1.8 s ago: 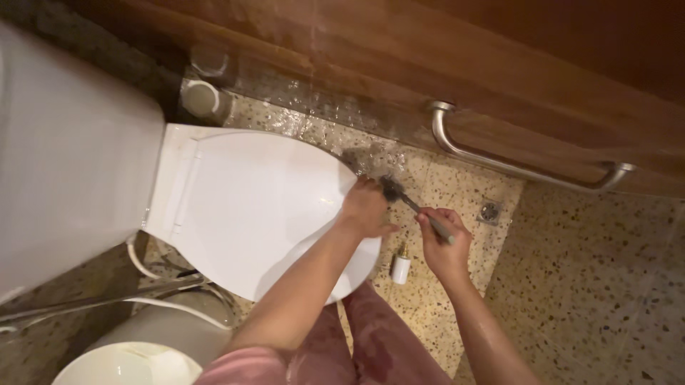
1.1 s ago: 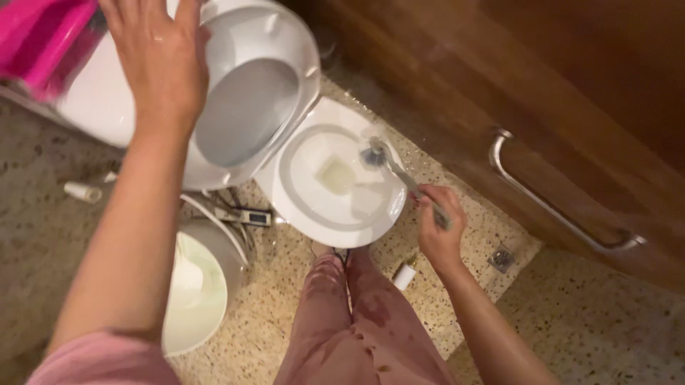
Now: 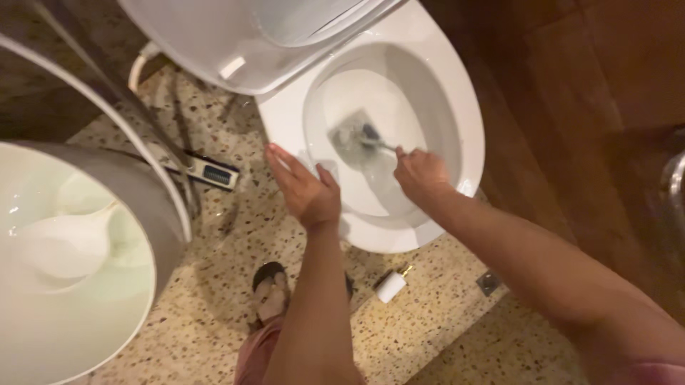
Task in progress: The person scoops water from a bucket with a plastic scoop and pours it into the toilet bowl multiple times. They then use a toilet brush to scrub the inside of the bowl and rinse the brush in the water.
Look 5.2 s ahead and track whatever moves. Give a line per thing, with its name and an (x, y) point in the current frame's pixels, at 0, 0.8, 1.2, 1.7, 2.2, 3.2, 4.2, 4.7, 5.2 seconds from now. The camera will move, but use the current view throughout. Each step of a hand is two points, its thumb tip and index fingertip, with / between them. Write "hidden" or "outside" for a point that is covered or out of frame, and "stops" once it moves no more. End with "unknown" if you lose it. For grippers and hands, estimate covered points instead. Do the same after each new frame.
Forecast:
grey toilet brush: (383, 147) (363, 159) (360, 151) (380, 148) (391, 165) (382, 169) (385, 165) (378, 158) (380, 159)
right hand: (402, 173)/(401, 157) (378, 175)/(378, 185) (375, 164)/(377, 163) (393, 166)/(387, 163) (419, 187)/(420, 188) (413, 178)/(407, 169) (411, 177)/(412, 180) (396, 170)/(397, 175) (396, 169)/(395, 173)

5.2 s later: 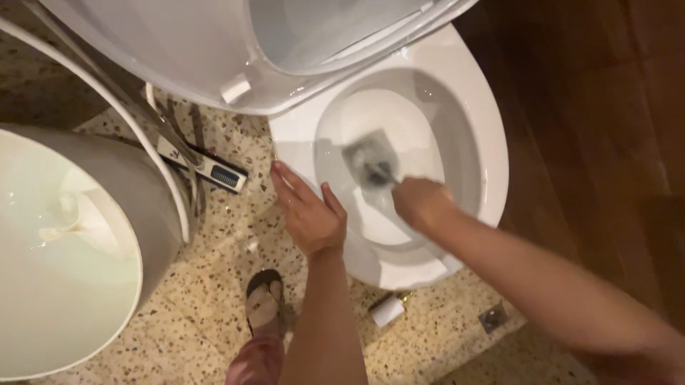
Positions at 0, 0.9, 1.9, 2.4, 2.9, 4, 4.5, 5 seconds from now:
grey toilet brush: (387, 180) (389, 164) (402, 167) (398, 169) (384, 178) (369, 154) (388, 169) (381, 170)
right hand: (404, 192)/(402, 196) (405, 187)/(399, 191) (419, 185)/(410, 182) (439, 176)/(435, 180) (402, 196)/(395, 201) (379, 151)/(376, 149) (409, 185)/(401, 189) (393, 186)/(384, 179)

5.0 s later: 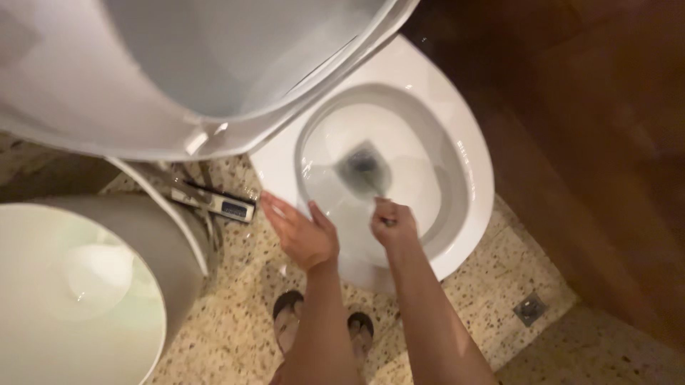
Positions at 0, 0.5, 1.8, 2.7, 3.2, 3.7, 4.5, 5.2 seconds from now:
grey toilet brush: (376, 189) (381, 193) (382, 188) (394, 174) (359, 195) (349, 203) (397, 212) (382, 202)
right hand: (389, 203)/(380, 198) (385, 209)/(388, 210) (412, 198)/(407, 197) (417, 184)/(399, 175) (371, 211)/(361, 206) (358, 220)/(351, 222) (431, 235)/(434, 238) (408, 222)/(408, 215)

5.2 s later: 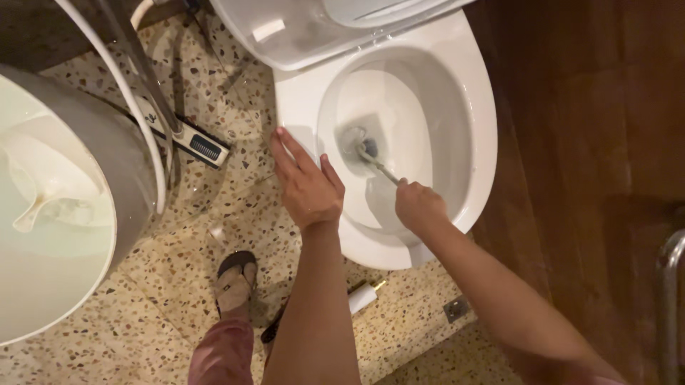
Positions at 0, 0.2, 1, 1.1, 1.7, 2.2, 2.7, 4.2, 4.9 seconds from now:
grey toilet brush: (384, 171) (396, 204) (417, 180) (397, 154) (431, 171) (375, 190) (385, 189) (454, 111) (418, 241)
left hand: (322, 158)/(278, 131) (323, 158)/(278, 132) (326, 157)/(282, 130) (325, 157)/(282, 131) (323, 154)/(283, 130) (320, 157)/(280, 134) (318, 160)/(283, 131) (318, 167)/(280, 146) (315, 167)/(276, 145)
right hand: (406, 195)/(405, 190) (413, 233)/(407, 237) (389, 221)/(377, 227) (383, 204)/(373, 204) (412, 208)/(400, 204) (403, 202)/(392, 197) (421, 208)/(409, 212) (503, 162)/(496, 133) (448, 256)/(450, 261)

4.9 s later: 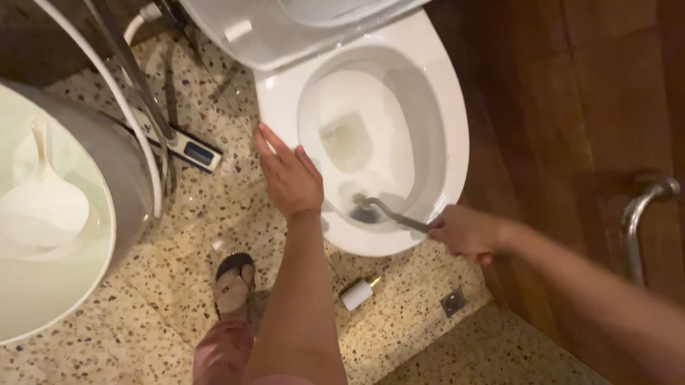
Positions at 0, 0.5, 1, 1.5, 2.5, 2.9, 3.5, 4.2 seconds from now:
grey toilet brush: (407, 220) (363, 140) (371, 131) (341, 163) (424, 168) (432, 159) (387, 220) (399, 210)
right hand: (436, 233)/(439, 239) (369, 177)/(361, 185) (387, 180)/(385, 168) (374, 194)/(371, 181) (468, 175)/(446, 150) (467, 178)/(442, 146) (431, 217)/(423, 207) (397, 218)/(384, 211)

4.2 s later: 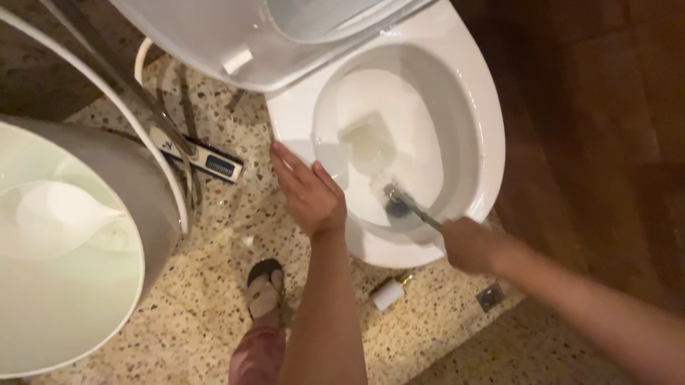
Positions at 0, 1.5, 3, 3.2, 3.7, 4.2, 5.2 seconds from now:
grey toilet brush: (423, 216) (374, 203) (382, 218) (419, 178) (485, 68) (478, 76) (390, 190)
left hand: (306, 162)/(267, 143) (309, 160)/(268, 139) (378, 237)/(370, 235) (409, 166)/(408, 176) (488, 119)/(456, 117) (488, 142)/(446, 136) (360, 245)/(357, 209)
right hand: (421, 226)/(406, 218) (403, 226)/(399, 218) (514, 99)/(523, 90) unknown

